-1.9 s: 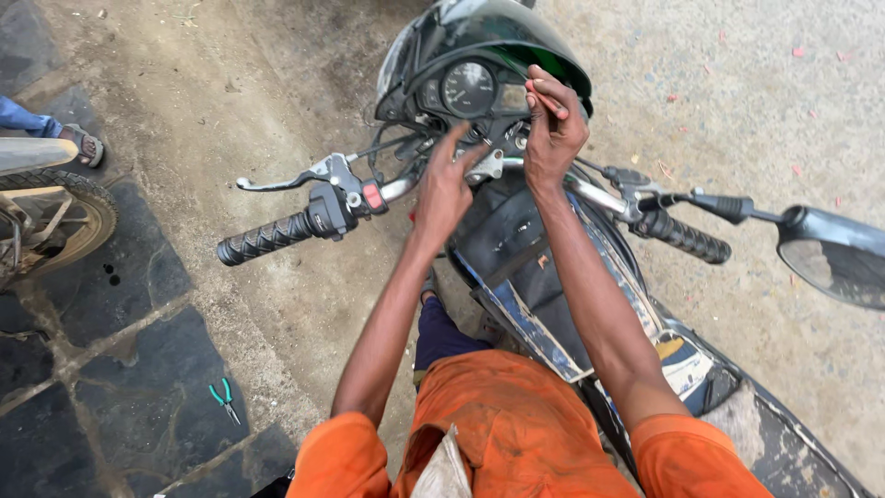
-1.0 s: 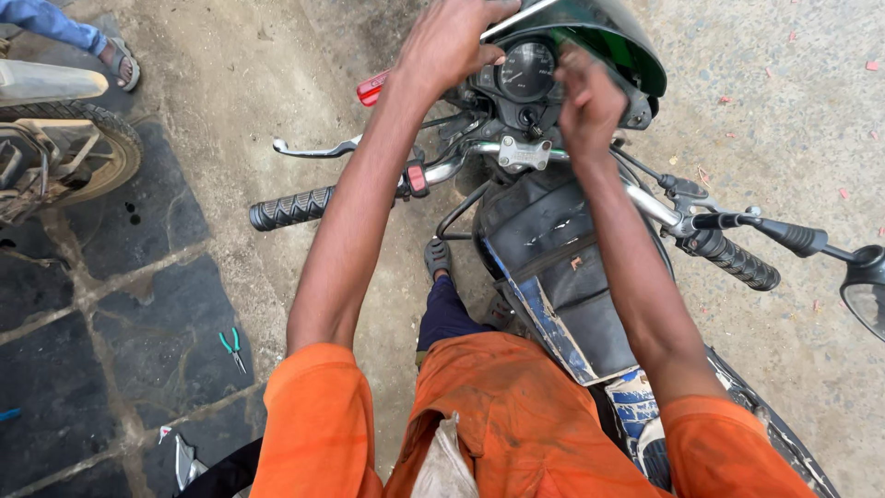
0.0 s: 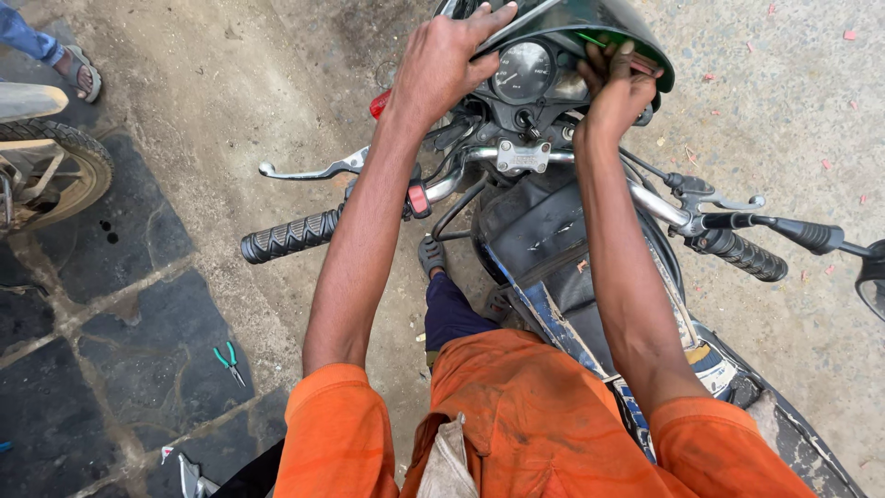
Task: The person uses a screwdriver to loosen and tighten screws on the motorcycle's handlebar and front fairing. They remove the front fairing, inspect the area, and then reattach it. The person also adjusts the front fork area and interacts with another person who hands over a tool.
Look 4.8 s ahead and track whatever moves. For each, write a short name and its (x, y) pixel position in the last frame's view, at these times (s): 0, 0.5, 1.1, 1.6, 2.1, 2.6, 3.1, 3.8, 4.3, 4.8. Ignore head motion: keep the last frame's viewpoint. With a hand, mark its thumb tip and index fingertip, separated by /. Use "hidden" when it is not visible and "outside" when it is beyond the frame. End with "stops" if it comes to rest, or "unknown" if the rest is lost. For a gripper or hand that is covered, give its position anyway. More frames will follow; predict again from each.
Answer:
large red-handled screwdriver: (454, 59) (444, 61) (437, 63) (444, 60) (436, 57) (431, 70) (371, 57) (380, 73) (467, 60) (464, 45)
small orange-handled screwdriver: (632, 61) (622, 59) (566, 73) (730, 82) (676, 73) (634, 65) (620, 56) (620, 81) stops
front fairing with green visor: (567, 19) (572, 27) (576, 39) (585, 47) (579, 51) (553, 43) (530, 37) (520, 45) (552, 43) (540, 31)
left hand: (494, 58)/outside (488, 49)/(505, 4) (486, 45)/(483, 24) (484, 57)/(501, 18) (478, 63)/(489, 18) (457, 73)/(475, 18) (433, 76)/(433, 12) (429, 49)/(416, 21) (483, 57)/(496, 6) (482, 53)/outside
right hand: (627, 41)/(614, 48) (638, 31)/(607, 48) (611, 32)/(590, 57) (687, 94)/(708, 85) (642, 80)/(655, 75) (638, 85)/(655, 83) (623, 81)/(629, 81) (622, 95)/(628, 100) (615, 104)/(617, 94) (605, 81)/(624, 97)

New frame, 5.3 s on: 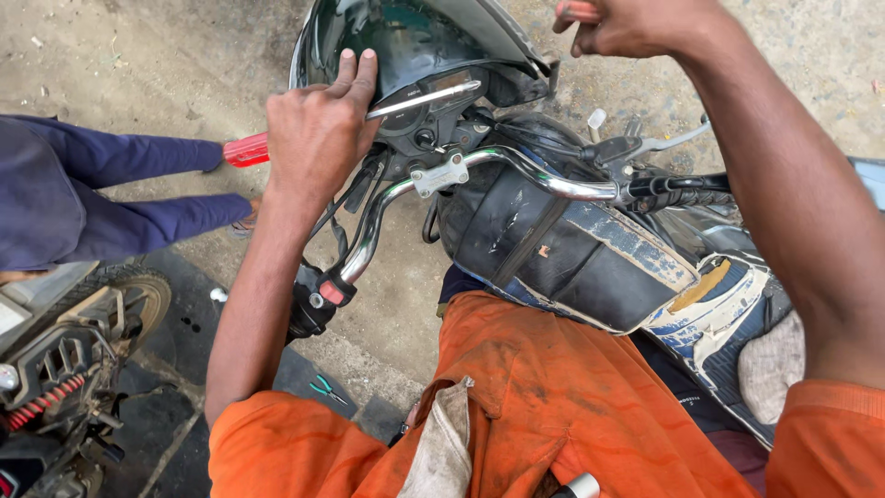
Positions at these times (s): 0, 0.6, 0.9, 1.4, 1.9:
large red-handled screwdriver: (354, 119) (310, 162) (289, 189) (242, 280) (213, 250)
small orange-handled screwdriver: (584, 14) (590, 43) (610, 133) (555, 141) (563, 165)
front fairing with green visor: (408, 39) (414, 57) (398, 80) (392, 130) (391, 142)
left hand: (369, 119)/(368, 51) (334, 144)/(337, 88) (329, 170)/(308, 121) (276, 285)/(265, 215) (259, 301)/(255, 228)
right hand: (563, 60)/(578, 39) (577, 79)/(551, 49) (594, 149)/(564, 95) (539, 165)/(511, 79) (551, 187)/(533, 94)

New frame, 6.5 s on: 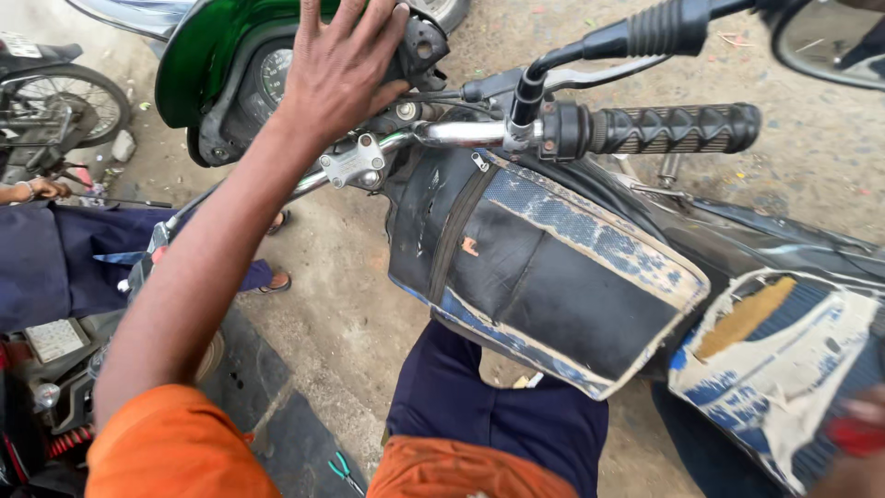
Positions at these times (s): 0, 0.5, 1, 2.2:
front fairing with green visor: (242, 55) (237, 52) (232, 49) (374, 1)

